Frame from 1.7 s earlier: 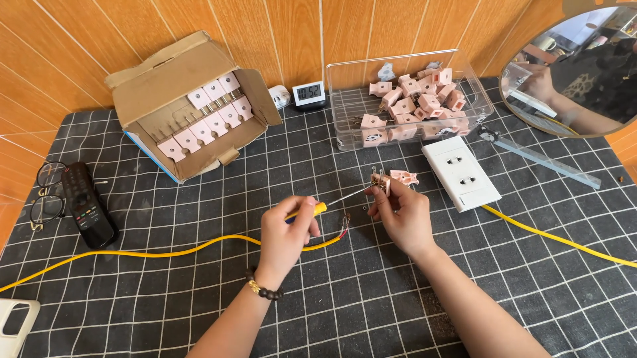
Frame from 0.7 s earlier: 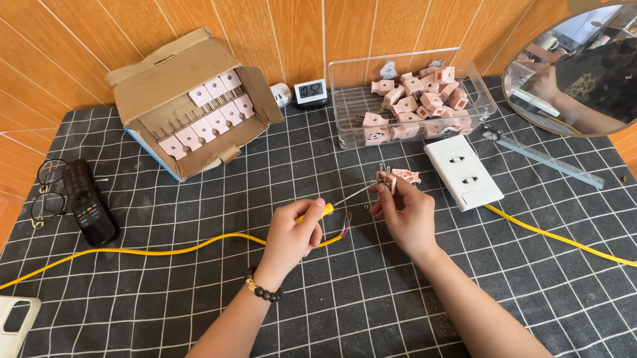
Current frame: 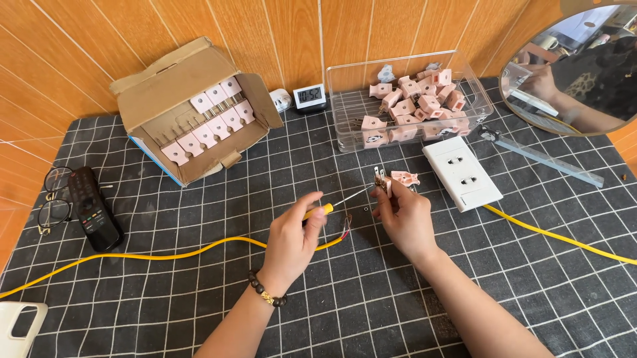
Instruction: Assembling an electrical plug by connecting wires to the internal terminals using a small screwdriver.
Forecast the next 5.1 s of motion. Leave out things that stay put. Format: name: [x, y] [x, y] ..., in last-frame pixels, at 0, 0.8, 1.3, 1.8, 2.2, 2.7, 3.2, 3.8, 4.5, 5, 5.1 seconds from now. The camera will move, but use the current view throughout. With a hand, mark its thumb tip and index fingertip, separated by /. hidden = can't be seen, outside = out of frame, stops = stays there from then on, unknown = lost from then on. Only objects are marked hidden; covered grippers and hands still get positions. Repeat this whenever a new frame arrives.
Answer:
yellow-handled screwdriver: [326, 209] [328, 205] [327, 206] [335, 224] [312, 209] [320, 203] [314, 211] stops
pink plug body with prongs: [383, 184] [384, 183] [418, 162] [408, 169] [391, 184] [394, 186] [367, 197] [365, 208] [362, 220] stops
pink plug cover half: [405, 178] [405, 178] [405, 178] [405, 178] [405, 178] [380, 196] [356, 214] [352, 221] [357, 223] [362, 221] [362, 221]
yellow cable with stripped end: [181, 256] [181, 256] [181, 256] [179, 253] [170, 249] stops
left hand: [320, 208]/[325, 199] [324, 212]/[332, 204] [324, 207]/[328, 191] [340, 233]/[336, 226] [315, 211]/[309, 197] [320, 215]/[318, 201] [358, 232]/[343, 195] [354, 236]/[350, 201] [358, 238]/[361, 209] [359, 241]/[366, 213] [359, 241]/[367, 213]
right hand: [378, 191]/[374, 195] [378, 191]/[376, 196] [408, 173]/[403, 179] [402, 172]/[403, 175] [389, 191]/[393, 192] [393, 193]/[395, 195] [363, 194]/[352, 203] [359, 208]/[350, 202] [372, 210]/[353, 220] [352, 227]/[346, 214] [352, 227]/[347, 214]

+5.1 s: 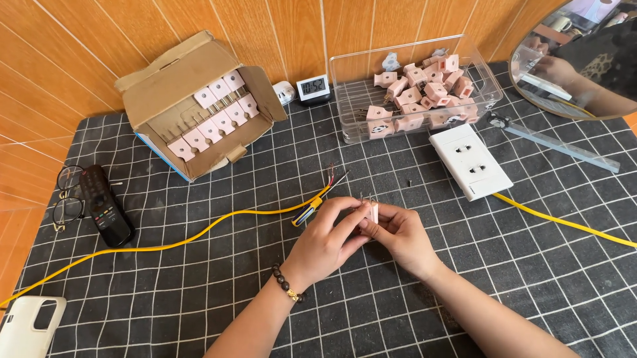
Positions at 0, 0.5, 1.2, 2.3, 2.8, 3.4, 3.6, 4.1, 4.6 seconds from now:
pink plug body with prongs: [371, 213] [372, 215] [392, 189] [375, 204] [360, 207] [347, 205] [338, 201] stops
pink plug cover half: [367, 214] [369, 215] [392, 189] [375, 204] [358, 207] [347, 205] [338, 200] stops
left hand: [365, 234]/[372, 205] [364, 235]/[371, 206] [344, 210]/[347, 192] [348, 223]/[348, 218] [359, 218]/[360, 215] [351, 208]/[343, 197] [342, 202]/[335, 192] [344, 203]/[336, 192] [347, 205]/[339, 195]
right hand: [358, 220]/[353, 207] [356, 224]/[355, 208] [388, 201]/[404, 176] [369, 208]/[368, 197] [361, 223]/[358, 201] [358, 225]/[358, 199] [360, 228]/[352, 214] [369, 219]/[367, 208] [365, 224]/[363, 220]

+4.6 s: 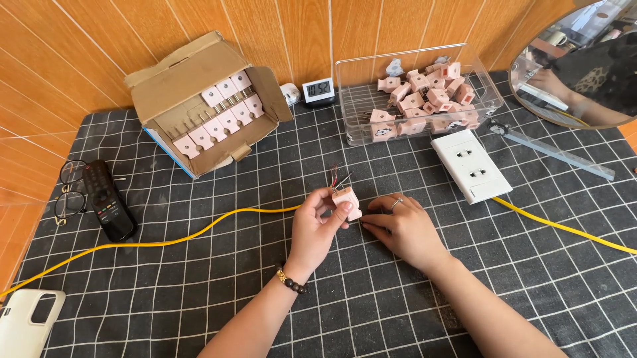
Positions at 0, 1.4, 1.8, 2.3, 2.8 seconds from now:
yellow-handled screwdriver: [343, 180] [343, 180] [343, 180] [323, 198] [346, 199]
pink plug body with prongs: [346, 204] [365, 219] [361, 209] [402, 176] [405, 174]
pink plug cover half: [346, 204] [365, 219] [361, 209] [402, 176] [405, 174]
left hand: [353, 204]/[344, 195] [368, 222]/[363, 211] [360, 212]/[354, 202] [318, 216]/[319, 199] [348, 207]/[346, 189]
right hand: [368, 224]/[367, 220] [369, 210]/[364, 218] [359, 225]/[356, 213] [400, 184]/[399, 180] [402, 180]/[402, 174]

